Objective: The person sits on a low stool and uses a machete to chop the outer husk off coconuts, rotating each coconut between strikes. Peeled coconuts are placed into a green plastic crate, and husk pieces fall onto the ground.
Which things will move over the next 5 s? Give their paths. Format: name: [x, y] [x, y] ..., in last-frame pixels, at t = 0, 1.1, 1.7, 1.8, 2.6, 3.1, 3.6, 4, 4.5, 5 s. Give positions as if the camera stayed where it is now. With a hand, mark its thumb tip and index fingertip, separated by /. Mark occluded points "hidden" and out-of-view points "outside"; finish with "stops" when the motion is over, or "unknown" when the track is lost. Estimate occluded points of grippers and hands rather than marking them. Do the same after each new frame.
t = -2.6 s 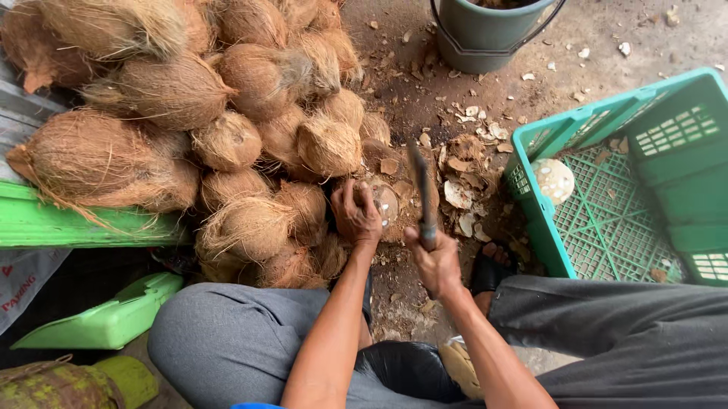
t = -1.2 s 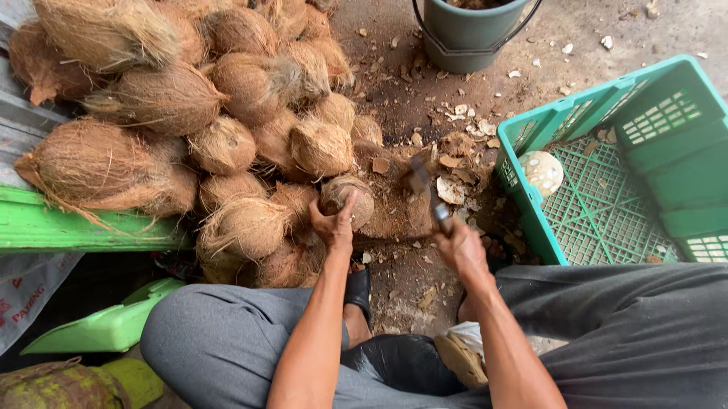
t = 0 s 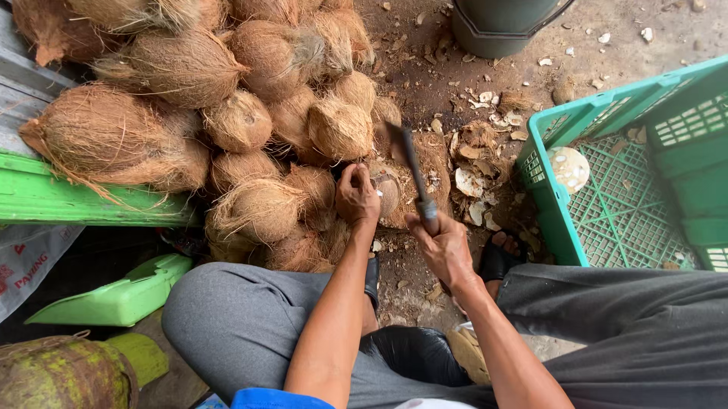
machete with dark blade: [424, 202] [412, 210] [422, 216] [417, 219] [436, 208] [438, 207] [438, 216] [431, 223] [438, 215] [419, 208]
left hand: [360, 165]/[361, 168] [367, 166]/[363, 169] [372, 170]/[362, 168] [373, 170]/[360, 165] [375, 166]/[365, 167] [381, 167]/[378, 167] [377, 167]/[372, 164] [401, 183]/[360, 161] [370, 174]/[351, 173] [360, 172]/[346, 178]
right hand: [412, 224]/[416, 237] [409, 222]/[417, 237] [411, 232]/[418, 244] [408, 230]/[417, 244] [420, 221]/[431, 239] [420, 226]/[421, 235] [422, 234]/[440, 243] [414, 232]/[429, 246] [422, 222]/[436, 241] [408, 228]/[412, 242]

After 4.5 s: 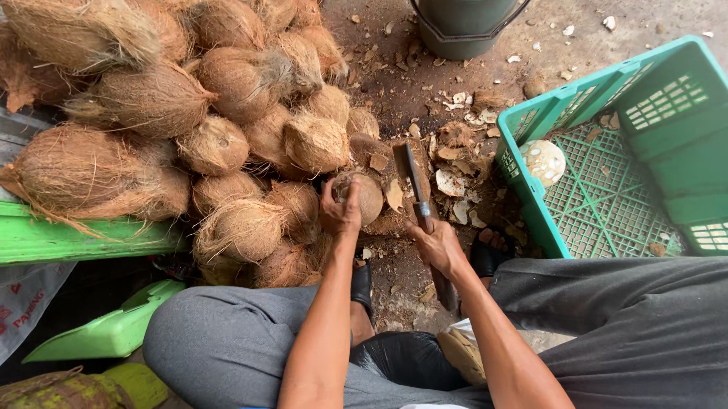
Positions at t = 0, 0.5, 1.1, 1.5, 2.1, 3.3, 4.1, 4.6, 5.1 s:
machete with dark blade: [424, 216] [405, 211] [441, 201] [399, 223] [415, 220] [414, 214] [418, 210] [425, 206] [419, 211]
left hand: [354, 182]/[337, 181] [345, 180]/[332, 187] [352, 180]/[328, 182] [360, 176]/[343, 184] [353, 175]/[343, 180] [358, 169]/[344, 169] [359, 177]/[351, 172] [358, 176]/[350, 171] [369, 178]/[347, 172]
right hand: [409, 224]/[425, 241] [396, 231]/[402, 245] [430, 218]/[430, 226] [393, 231]/[401, 246] [410, 233]/[411, 244] [402, 229]/[406, 239] [401, 224]/[405, 236] [403, 222]/[414, 239] [404, 224]/[413, 237]

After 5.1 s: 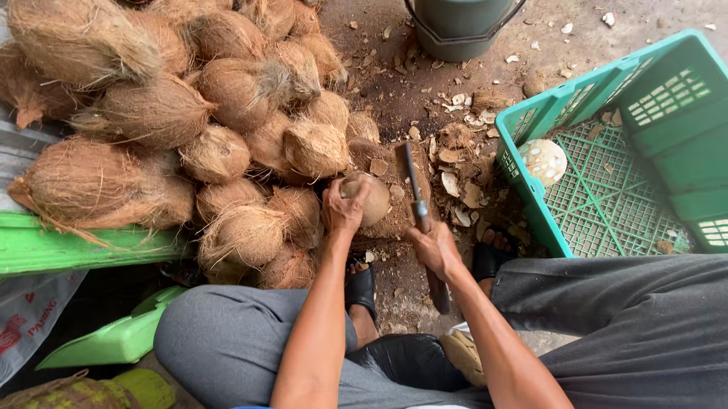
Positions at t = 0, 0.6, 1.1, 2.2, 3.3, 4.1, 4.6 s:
machete with dark blade: [421, 214] [422, 223] [422, 222] [411, 220] [423, 222] [414, 228] [425, 224]
left hand: [370, 181]/[349, 176] [378, 181]/[354, 178] [373, 182]/[352, 170] [355, 178]/[348, 176] [359, 166]/[360, 181] [373, 171]/[364, 175] [367, 177]/[359, 178]
right hand: [407, 227]/[416, 239] [417, 235]/[428, 243] [412, 240]/[416, 245] [401, 232]/[414, 239] [417, 234]/[418, 243] [407, 240]/[408, 244] [411, 234]/[423, 248]

